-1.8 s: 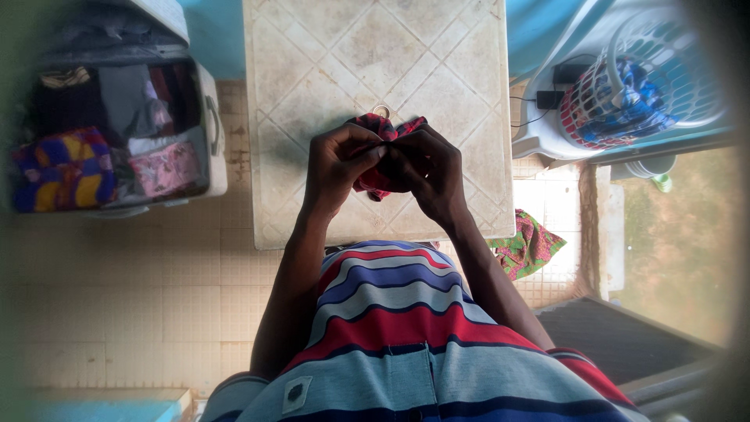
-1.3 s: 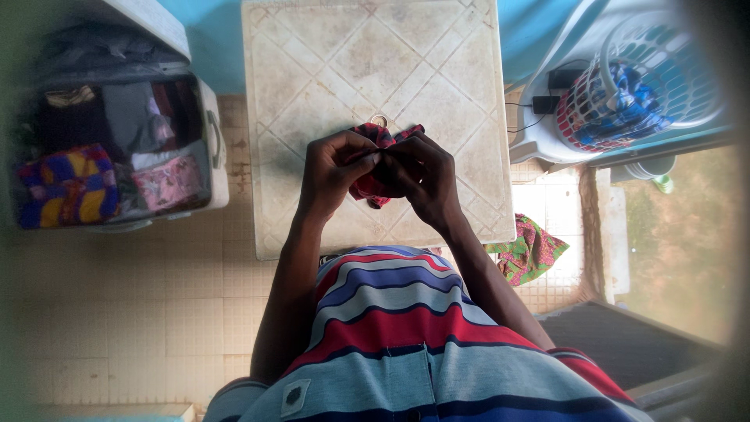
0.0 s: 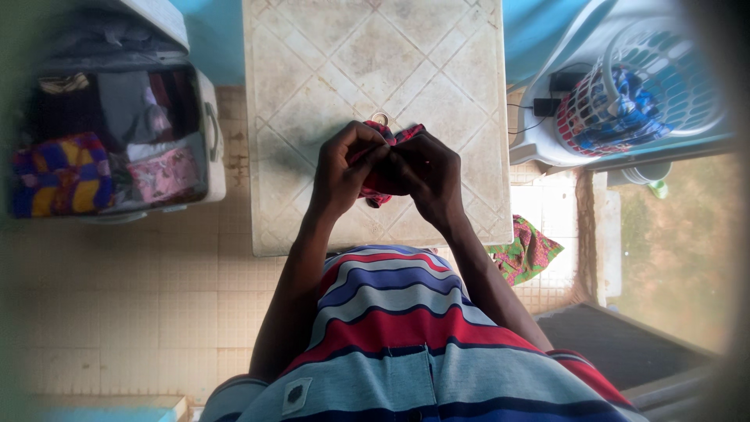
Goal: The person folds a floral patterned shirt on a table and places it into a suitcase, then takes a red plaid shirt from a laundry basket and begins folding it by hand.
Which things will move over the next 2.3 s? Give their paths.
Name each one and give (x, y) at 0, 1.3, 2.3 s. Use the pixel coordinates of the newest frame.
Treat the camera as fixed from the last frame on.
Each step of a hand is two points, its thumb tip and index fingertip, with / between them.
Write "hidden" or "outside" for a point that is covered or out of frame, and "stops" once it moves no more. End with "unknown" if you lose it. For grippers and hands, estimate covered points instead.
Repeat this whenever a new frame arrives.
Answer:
left hand: (385, 151)/(382, 145) (388, 145)/(388, 139) (378, 128)/(382, 126)

